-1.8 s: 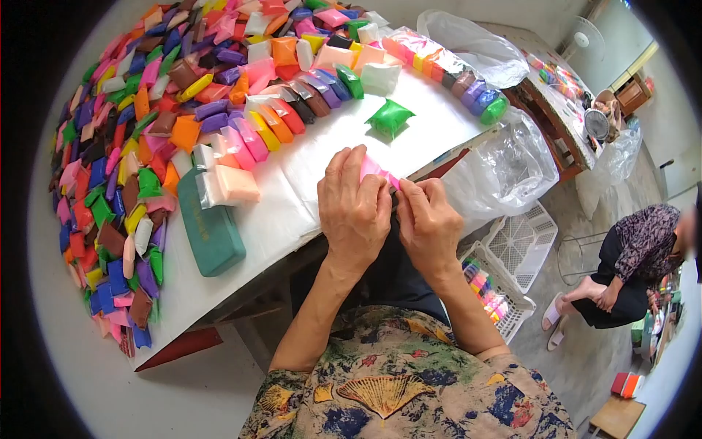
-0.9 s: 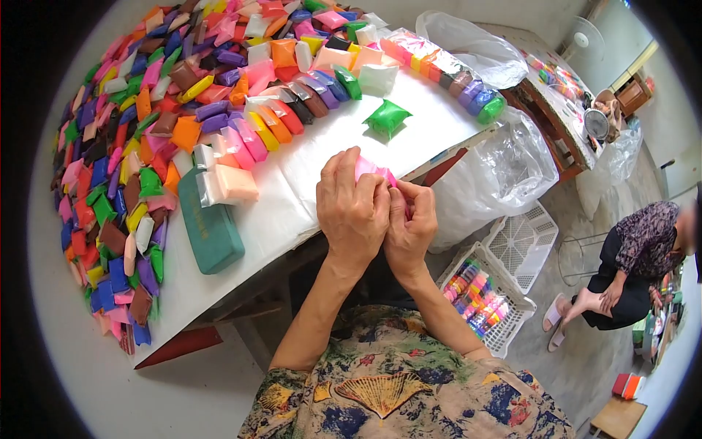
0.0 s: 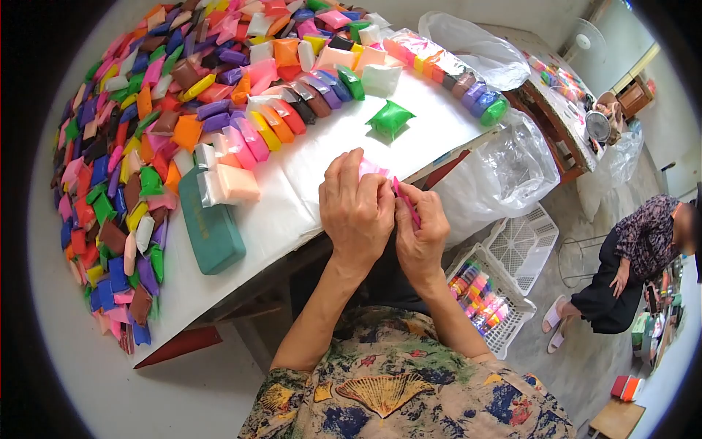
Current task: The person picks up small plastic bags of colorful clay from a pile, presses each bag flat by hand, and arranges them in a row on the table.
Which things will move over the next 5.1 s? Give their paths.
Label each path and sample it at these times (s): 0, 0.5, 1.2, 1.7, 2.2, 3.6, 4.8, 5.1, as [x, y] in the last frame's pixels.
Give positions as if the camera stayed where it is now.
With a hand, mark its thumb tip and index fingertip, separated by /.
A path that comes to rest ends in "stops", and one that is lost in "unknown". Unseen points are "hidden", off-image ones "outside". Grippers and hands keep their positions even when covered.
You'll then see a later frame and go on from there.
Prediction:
small pink plastic clay tool: [407, 203] [395, 182] [395, 182] [394, 181] [398, 181] [395, 179] [424, 190] hidden
right hand: [400, 200]/[403, 184] [398, 198]/[401, 174] [399, 195]/[400, 179] [396, 198]/[398, 181] [405, 194]/[406, 180] [397, 200]/[400, 176] [409, 185]/[406, 176] [405, 196]/[402, 179]

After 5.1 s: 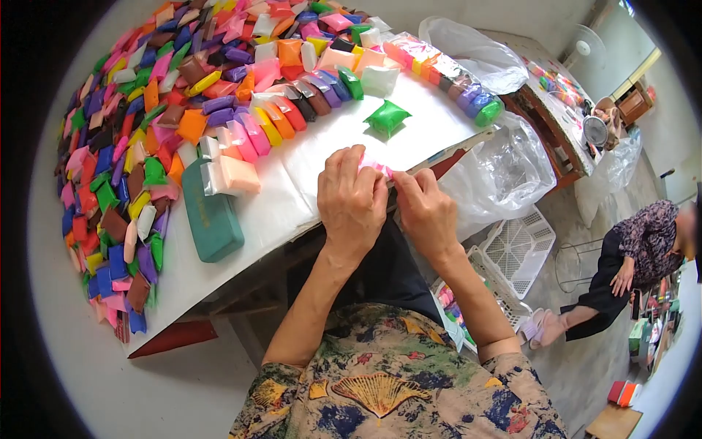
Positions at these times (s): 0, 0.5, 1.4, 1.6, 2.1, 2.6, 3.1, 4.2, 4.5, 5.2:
right hand: [400, 191]/[397, 173] [398, 195]/[395, 175] [402, 172]/[401, 170] [405, 175]/[402, 168] [399, 195]/[398, 178] [399, 175]/[403, 175] [402, 174]/[402, 174] [412, 177]/[399, 167] [411, 178]/[399, 166] [410, 184]/[398, 167]

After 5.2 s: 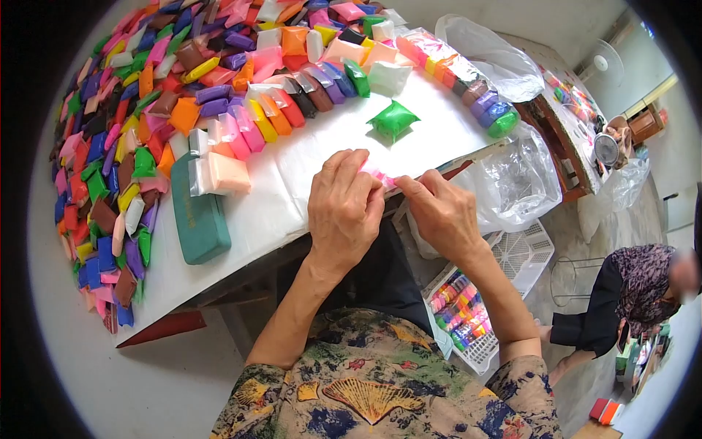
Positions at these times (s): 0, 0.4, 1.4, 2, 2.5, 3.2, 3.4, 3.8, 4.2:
right hand: [411, 197]/[400, 178] [409, 197]/[399, 178] [411, 196]/[403, 183] [416, 181]/[402, 175] [409, 195]/[400, 180] [405, 197]/[398, 179] stops

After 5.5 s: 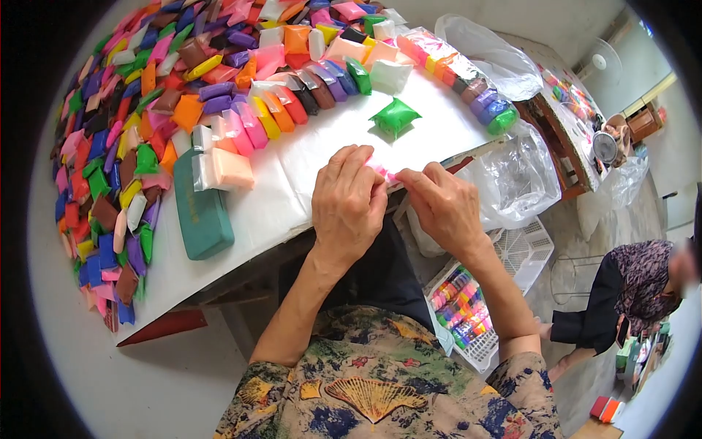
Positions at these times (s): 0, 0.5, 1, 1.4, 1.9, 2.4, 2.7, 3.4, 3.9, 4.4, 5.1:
right hand: [410, 188]/[403, 175] [410, 190]/[401, 174] [410, 186]/[404, 178] [411, 187]/[402, 173] [413, 186]/[403, 173] [412, 190]/[404, 181] [413, 186]/[405, 175] [411, 187]/[404, 179] [409, 205]/[403, 184] stops

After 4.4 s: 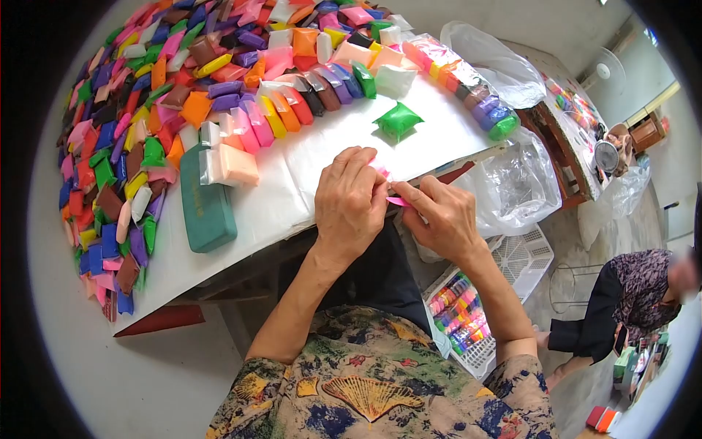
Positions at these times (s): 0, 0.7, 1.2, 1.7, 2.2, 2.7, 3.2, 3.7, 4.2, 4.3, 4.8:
small pink plastic clay tool: [400, 202] [400, 203] [402, 211] [404, 217] [412, 202] [409, 210] [450, 247] [507, 248] [502, 267] [548, 281] hidden
left hand: [382, 185]/[377, 180] [381, 186]/[377, 180] [381, 185]/[377, 178] [379, 185]/[377, 177] [378, 187]/[378, 177] [378, 187]/[378, 178] [376, 191]/[378, 170] [375, 193]/[381, 175] [384, 188]/[392, 161] [378, 189]/[386, 159] [391, 193]/[387, 156]
right hand: [407, 206]/[397, 184] [404, 205]/[395, 179] [398, 214]/[394, 177] [399, 222]/[393, 186] [398, 196]/[408, 187] [394, 199]/[404, 198] [433, 238]/[440, 240] [485, 237]/[473, 240] [488, 251]/[482, 260] [534, 261]/[526, 265] [526, 195]/[521, 191]

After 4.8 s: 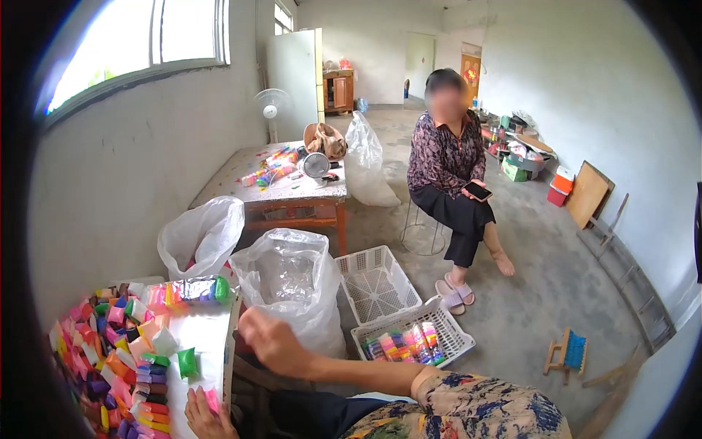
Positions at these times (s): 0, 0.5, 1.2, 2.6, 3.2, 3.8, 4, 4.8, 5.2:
pink clay bag: [211, 401] [200, 408] [192, 413] [194, 415] [191, 414] [197, 418] stops
left hand: [220, 401]/[199, 388] [208, 408]/[192, 398] [194, 411]/[194, 406] [198, 418]/[190, 411] [188, 419]/[189, 415] [184, 416]/[185, 411] [186, 415]/[188, 413] stops
right hand: [244, 325]/[244, 324] [196, 348]/[196, 340] [198, 341]/[198, 335] [182, 403]/[187, 400] [180, 402]/[190, 400] [192, 414]/[192, 407] [195, 417]/[194, 408] [192, 407]/[194, 405] [177, 374]/[185, 382]

